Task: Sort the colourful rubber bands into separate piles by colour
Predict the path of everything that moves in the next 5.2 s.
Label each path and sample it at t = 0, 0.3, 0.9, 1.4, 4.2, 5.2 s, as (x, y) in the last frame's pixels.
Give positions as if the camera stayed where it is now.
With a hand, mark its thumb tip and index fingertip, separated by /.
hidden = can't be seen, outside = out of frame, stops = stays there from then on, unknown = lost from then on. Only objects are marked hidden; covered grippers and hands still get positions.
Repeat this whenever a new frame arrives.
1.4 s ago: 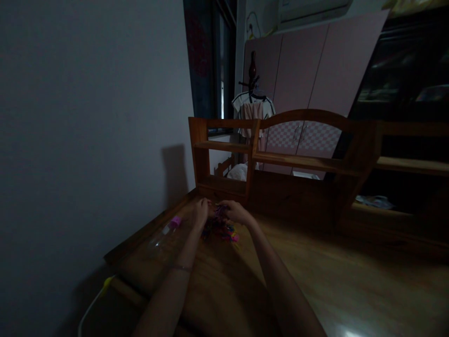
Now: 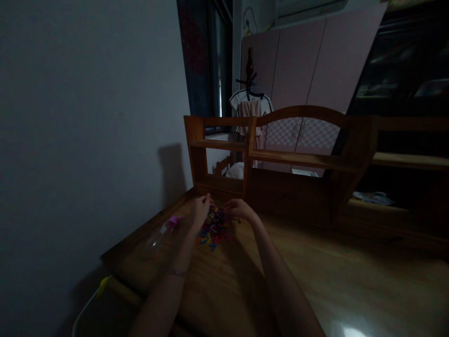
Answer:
left hand: (209, 194)/(212, 203) (215, 202)/(215, 203) (223, 201)/(220, 202) (205, 198)/(205, 202) unknown
right hand: (227, 212)/(224, 207) (220, 217)/(221, 216) (224, 217)/(222, 215) (213, 222)/(218, 216) (205, 225)/(202, 211) (218, 229)/(214, 215)

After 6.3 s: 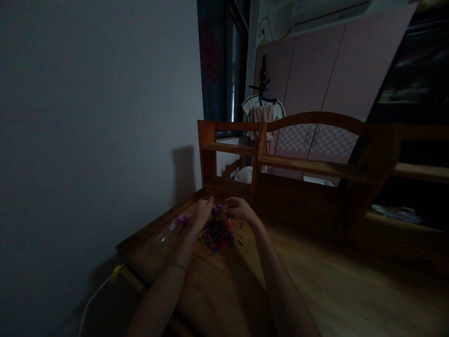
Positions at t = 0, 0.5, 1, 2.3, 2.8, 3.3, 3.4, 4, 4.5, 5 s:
left hand: (214, 197)/(215, 208) (221, 207)/(218, 213) (224, 203)/(221, 204) (219, 202)/(217, 205) (217, 203)/(216, 208) unknown
right hand: (226, 212)/(223, 203) (228, 224)/(227, 215) (221, 214)/(223, 215) (213, 234)/(213, 223) (224, 220)/(220, 210) (229, 242)/(226, 232) (225, 234)/(225, 229) (232, 216)/(228, 211) (233, 219)/(229, 218) (252, 191)/(251, 193)

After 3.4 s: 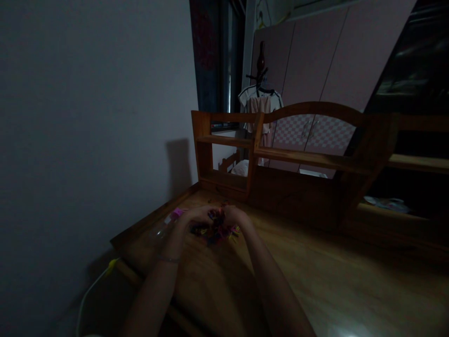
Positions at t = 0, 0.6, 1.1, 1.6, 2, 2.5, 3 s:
left hand: (221, 205)/(221, 204) (217, 193)/(215, 204) (206, 186)/(208, 195) (202, 189)/(203, 189) (216, 189)/(214, 196) (207, 209)/(210, 208) (211, 195)/(208, 192)
right hand: (221, 226)/(222, 221) (228, 208)/(224, 204) (229, 212)/(225, 210) (248, 184)/(247, 185) (340, 232)/(352, 257) (416, 270)/(403, 282) (404, 271)/(396, 285)

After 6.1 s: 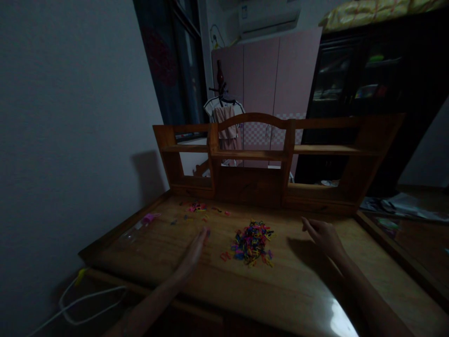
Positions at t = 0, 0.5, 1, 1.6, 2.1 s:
pile of colourful rubber bands: (251, 242) (251, 242) (251, 242) (251, 242) (262, 246)
left hand: (204, 231)/(210, 230) (219, 211)/(221, 211) (193, 191)/(192, 193) (228, 203)/(234, 212) (259, 225)/(265, 227)

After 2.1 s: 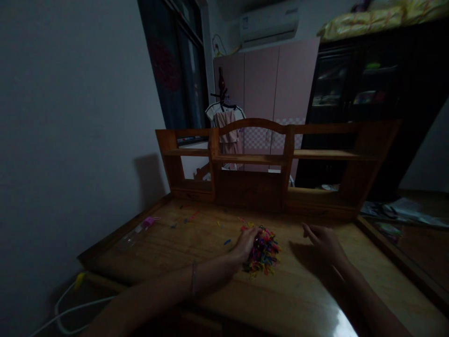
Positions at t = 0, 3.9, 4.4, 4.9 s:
pile of colourful rubber bands: (262, 251) (251, 233) stops
left hand: (259, 229)/(265, 232) (212, 207)/(210, 210) (219, 215)/(222, 219) (219, 213)/(224, 216)

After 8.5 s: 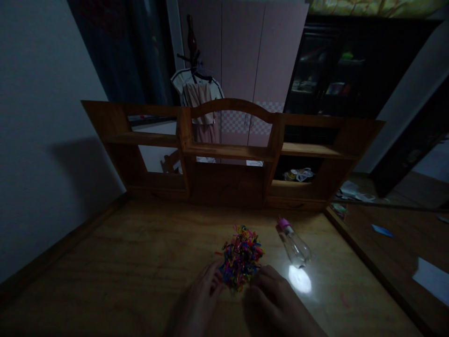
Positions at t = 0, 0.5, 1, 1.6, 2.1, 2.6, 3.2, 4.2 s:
pile of colourful rubber bands: (241, 259) (241, 259) (241, 259) (240, 259) (243, 274) (247, 279) (246, 278) (243, 278)
left hand: (221, 286)/(224, 265) (223, 276)/(226, 272) (224, 263)/(226, 257) (241, 223)/(246, 225) (234, 242)/(241, 240) (240, 253)/(247, 251) (227, 321)/(222, 267) (231, 304)/(230, 274)
right hand: (256, 288)/(254, 300) (305, 250)/(308, 238) (298, 250)/(303, 237) (251, 225)/(243, 226) (263, 244)/(253, 246) (260, 257)/(251, 250) (276, 291)/(268, 273) (269, 251)/(263, 252)

